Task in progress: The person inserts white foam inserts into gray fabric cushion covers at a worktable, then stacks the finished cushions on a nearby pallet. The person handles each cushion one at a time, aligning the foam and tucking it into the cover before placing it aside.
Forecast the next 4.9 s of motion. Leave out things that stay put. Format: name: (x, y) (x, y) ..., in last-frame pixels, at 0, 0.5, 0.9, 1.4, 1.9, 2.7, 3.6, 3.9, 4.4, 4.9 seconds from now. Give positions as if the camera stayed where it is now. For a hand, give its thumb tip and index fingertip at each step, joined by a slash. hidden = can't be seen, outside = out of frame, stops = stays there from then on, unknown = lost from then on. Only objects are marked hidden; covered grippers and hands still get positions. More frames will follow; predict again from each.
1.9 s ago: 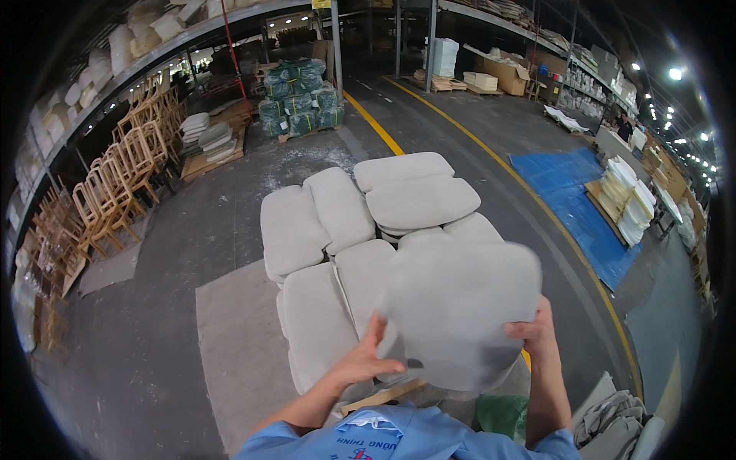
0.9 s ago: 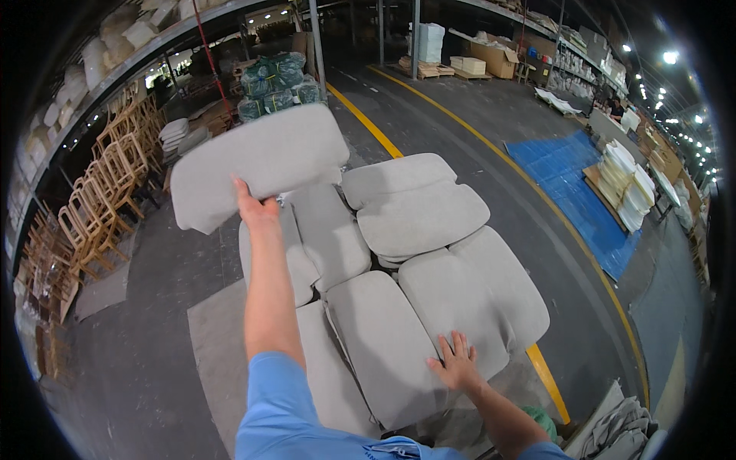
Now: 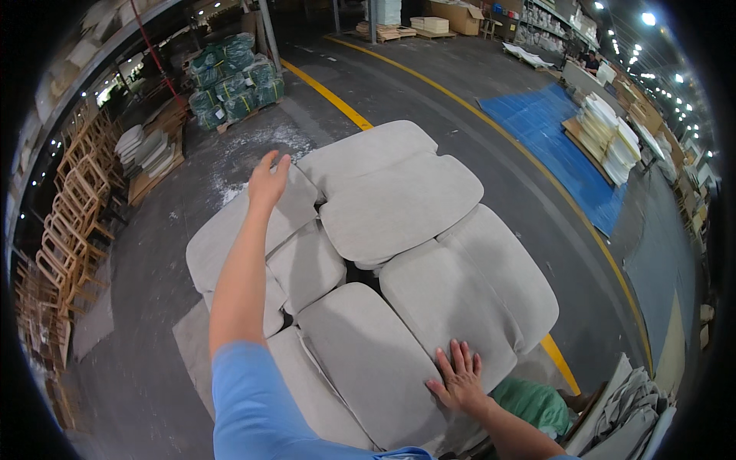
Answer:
left hand: (287, 159)/(273, 152) (303, 195)/(288, 181) (339, 224)/(329, 206) (493, 419)/(501, 405) outside outside outside outside outside outside
right hand: (427, 384)/(441, 351) (425, 394)/(438, 362) (423, 383)/(432, 355) (511, 428)/(509, 421) outside unknown

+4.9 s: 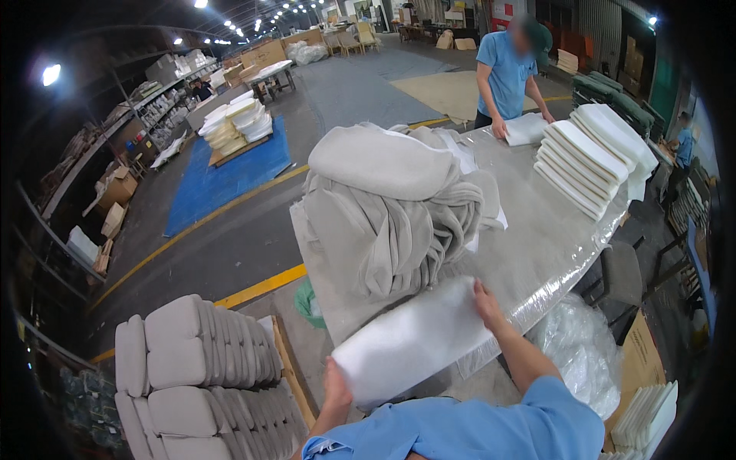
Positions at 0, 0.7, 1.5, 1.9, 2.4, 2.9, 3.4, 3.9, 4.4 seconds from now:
white foam insert: (411, 340) (427, 365) (426, 372) (406, 377) stops
gray fabric cushion cover: (384, 161) (384, 161) (384, 154) (366, 133) (381, 217) (368, 315) (362, 312) (307, 277) (319, 318)
left hand: (330, 352)/(347, 349) (349, 366)/(349, 362) (369, 369)/(365, 368) (365, 349)/(340, 320) (262, 263)/(261, 253) (379, 287)/(378, 276) (340, 300)/(337, 285) (329, 324)/(348, 312) (304, 310)/(316, 292)
right hand: (479, 279)/(472, 284) (483, 300)/(485, 306) (434, 180)/(429, 173) (369, 57)/(376, 60) (479, 125)/(477, 128) (414, 284)/(398, 260) (358, 282)/(342, 267) (312, 227)/(304, 219) (444, 301)/(426, 287)

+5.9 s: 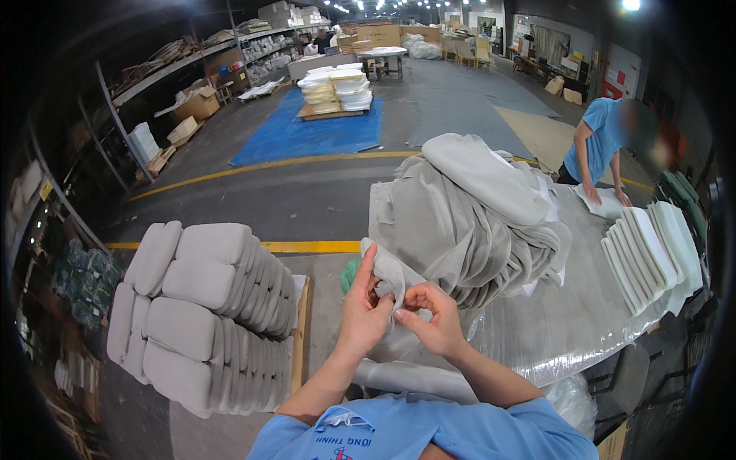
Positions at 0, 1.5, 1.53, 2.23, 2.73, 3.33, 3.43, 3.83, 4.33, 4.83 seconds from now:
gray fabric cushion cover: (393, 287) (432, 299) (437, 304) (508, 332) (450, 360) (433, 359) (431, 359) (416, 356) (394, 365) (417, 373)
left hand: (390, 298)/(371, 245) (371, 295)/(372, 251) (379, 304)/(380, 260) (445, 328)/(476, 325) (405, 342)/(418, 344) (375, 341)/(390, 341) (377, 345)/(395, 344) (366, 365)/(372, 364) (345, 368)/(349, 370) (360, 383)/(358, 361)
right hand: (399, 315)/(405, 300) (479, 278)/(477, 276) (485, 279)/(483, 277) (565, 317)/(568, 311) (410, 308)/(403, 322) (390, 348)/(396, 353) (385, 347)/(391, 352) (361, 347)/(370, 351) (344, 354)/(345, 356) (406, 333)/(408, 339)

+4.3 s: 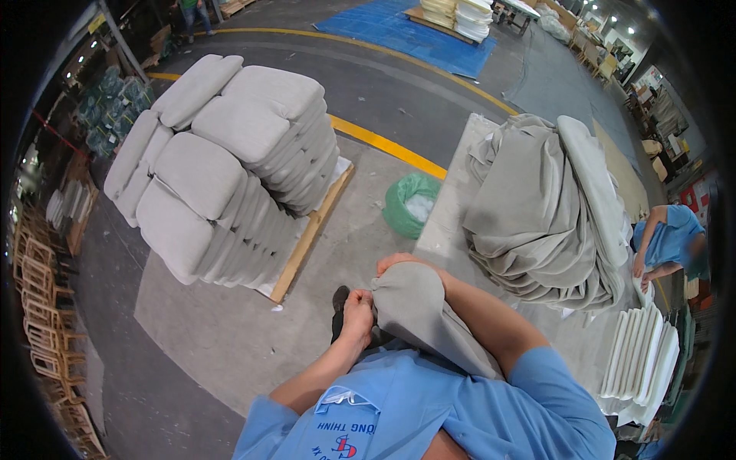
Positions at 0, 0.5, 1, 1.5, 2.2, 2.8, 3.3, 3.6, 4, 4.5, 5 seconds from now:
white foam insert: (448, 344) (436, 333) (441, 328) (449, 316) (481, 395) stops
gray fabric cushion cover: (428, 316) (439, 331) (458, 331) (466, 323) (442, 348) (426, 362) (444, 362) (453, 366) (450, 357) (444, 343) (464, 339)
left hand: (367, 289)/(371, 293) (375, 312)/(382, 287) (385, 301)/(391, 291) (382, 287)/(391, 282) (437, 255)/(443, 254) (435, 370)/(435, 376) (472, 343)/(475, 352) (487, 368)/(480, 368) (461, 374)/(455, 366) (466, 363)/(467, 365) (473, 378)/(474, 375)
right hand: (381, 278)/(379, 279) (466, 293)/(457, 297) (518, 368)/(524, 359) (515, 395)/(522, 386) (459, 421)/(461, 409) (441, 392)/(425, 370) (467, 390)/(466, 376) (458, 394)/(473, 385) (459, 389)/(468, 380) (448, 372)/(446, 380) (462, 377)/(458, 375)

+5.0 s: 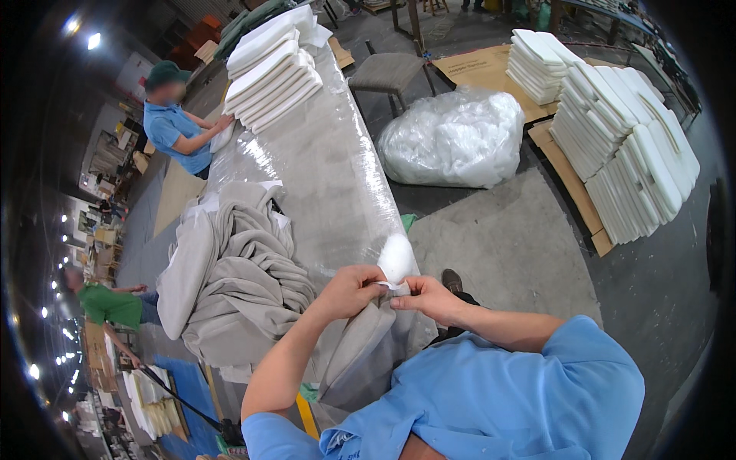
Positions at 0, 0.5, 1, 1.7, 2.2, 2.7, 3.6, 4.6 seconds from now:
white foam insert: (394, 264) (394, 264) (392, 245) (384, 290) (379, 279) (419, 292) (429, 286) (407, 306)
gray fabric cushion cover: (357, 345) (367, 346) (371, 326) (385, 288) (375, 272) (416, 288) (425, 282) (404, 303)
left hand: (384, 289)/(382, 288) (391, 285)/(384, 288) (394, 263)/(384, 260) (409, 236)/(411, 243) (402, 225)/(411, 234) (437, 239)/(437, 246) (436, 241)/(431, 246) (391, 298)/(389, 301)
right hand: (392, 299)/(394, 298) (398, 287)/(400, 295) (398, 265)/(402, 270) (411, 234)/(407, 241) (409, 230)/(406, 235) (437, 247)/(430, 249) (420, 238)/(409, 254) (423, 242)/(413, 256)

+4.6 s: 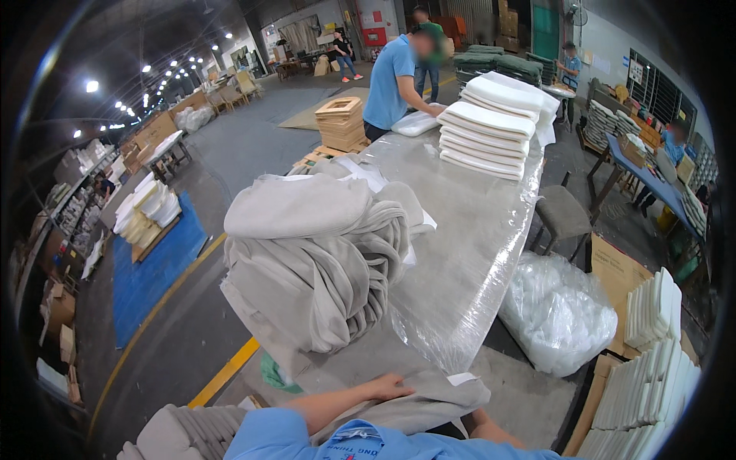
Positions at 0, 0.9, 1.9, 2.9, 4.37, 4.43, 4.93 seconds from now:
white foam insert: (420, 405) (401, 408) (380, 353) (394, 414) (385, 394) stops
gray fabric cushion cover: (422, 402) (406, 408) (433, 342) (398, 418) (413, 431) (413, 430) (420, 428)
left hand: (416, 390)/(409, 387) (350, 407)/(343, 408) (364, 338)/(359, 313) (413, 390)/(413, 388) (432, 395)/(429, 393) stops
right hand: (475, 374)/(457, 374) (500, 362)/(496, 363) (445, 387)/(463, 352) (474, 388)/(471, 385) (461, 404)/(459, 404) (463, 402)/(460, 402) (457, 390)/(452, 391)

